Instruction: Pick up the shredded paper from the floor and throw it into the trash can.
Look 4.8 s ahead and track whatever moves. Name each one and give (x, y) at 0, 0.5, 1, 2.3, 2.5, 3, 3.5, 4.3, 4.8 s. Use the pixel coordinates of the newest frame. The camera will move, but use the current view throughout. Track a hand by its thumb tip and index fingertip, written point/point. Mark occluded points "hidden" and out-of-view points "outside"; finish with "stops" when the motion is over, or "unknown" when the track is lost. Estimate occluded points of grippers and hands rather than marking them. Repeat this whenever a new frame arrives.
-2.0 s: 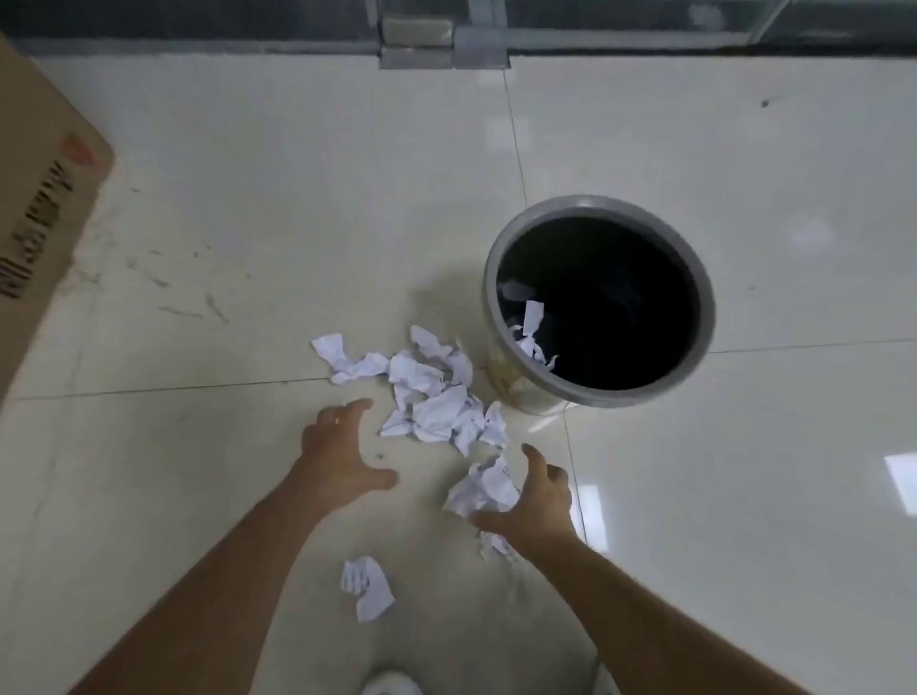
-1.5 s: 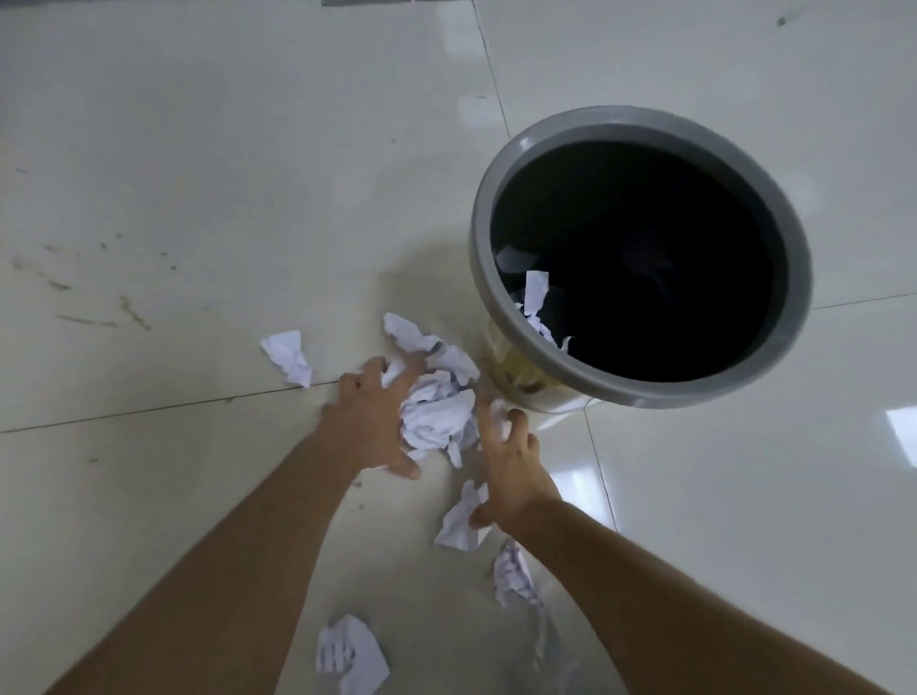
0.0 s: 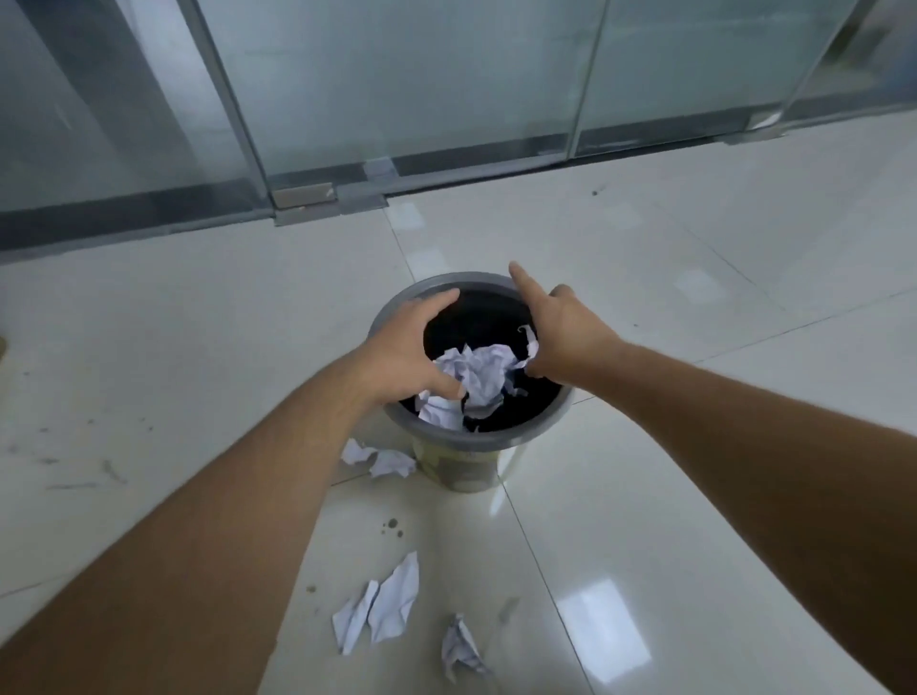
medium bunch of white paper scraps: (386, 627) (386, 627) (379, 631) (445, 312) (487, 310) hidden hidden hidden hidden
small bunch of white paper scraps: (377, 459) (377, 459) (377, 459) (377, 459) (377, 459) (377, 459) (377, 459) (334, 464) (250, 418)
left hand: (469, 397)/(458, 293) outside/(252, 669) (352, 689)/(378, 562) (451, 364)/(444, 296) (485, 365)/(486, 297) (382, 356)/(360, 289) (247, 545)/(226, 475) (341, 475)/(343, 464) (272, 426)/(272, 400)
right hand: (535, 362)/(516, 261) (417, 633)/(413, 530) outside/(482, 592) (440, 350)/(452, 305) (480, 348)/(496, 305) (432, 375)/(449, 294) (336, 494)/(340, 442) (344, 473)/(356, 459) (275, 434)/(270, 409)

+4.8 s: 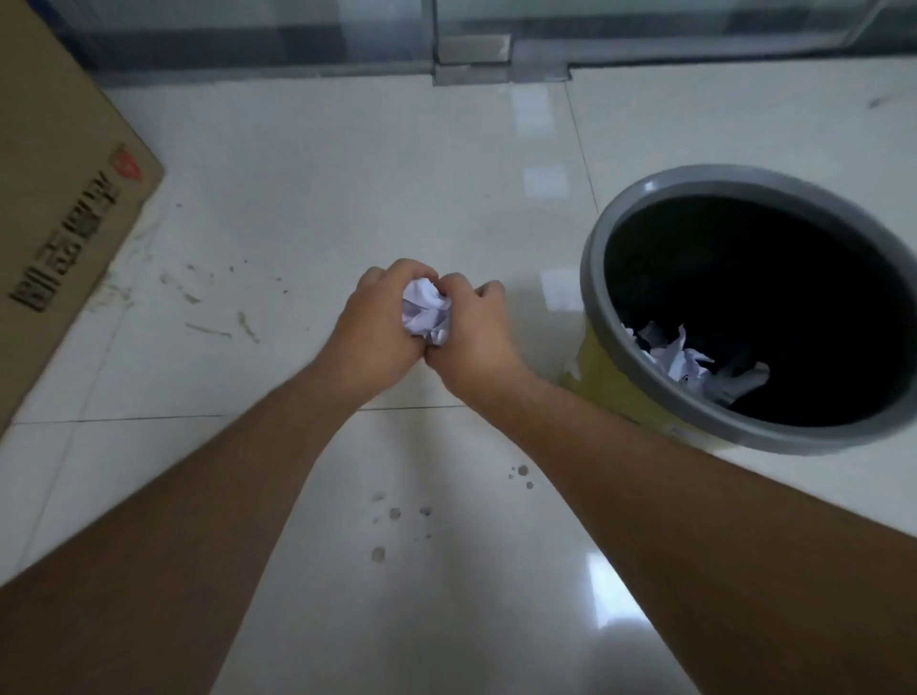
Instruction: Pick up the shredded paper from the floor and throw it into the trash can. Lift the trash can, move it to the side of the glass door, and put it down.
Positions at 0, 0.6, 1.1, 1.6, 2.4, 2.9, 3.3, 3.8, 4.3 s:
small bunch of white paper scraps: (426, 311) (898, 149) (716, 336) hidden hidden hidden hidden hidden hidden
left hand: (433, 325)/(437, 293) (790, 228)/(846, 89) (702, 300)/(733, 137) (650, 282)/(613, 233) unknown
right hand: (434, 336)/(432, 303) (802, 230)/(831, 134) (862, 316)/outside (887, 350)/(912, 299) unknown

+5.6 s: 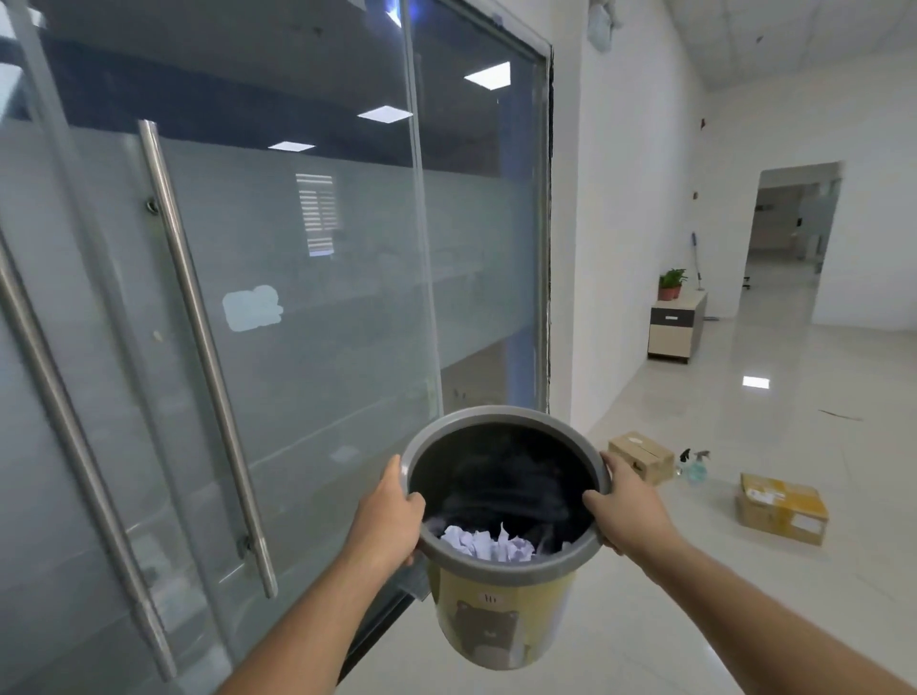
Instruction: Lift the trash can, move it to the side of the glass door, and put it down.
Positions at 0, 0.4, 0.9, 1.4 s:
yellow trash can with gray rim: (502, 533) (510, 503) (512, 637) outside
left hand: (415, 492)/(407, 454) (437, 479)/(427, 448) (458, 648)/(447, 616) outside
right hand: (593, 502)/(585, 465) (579, 480)/(576, 459) (576, 640)/(578, 612) outside

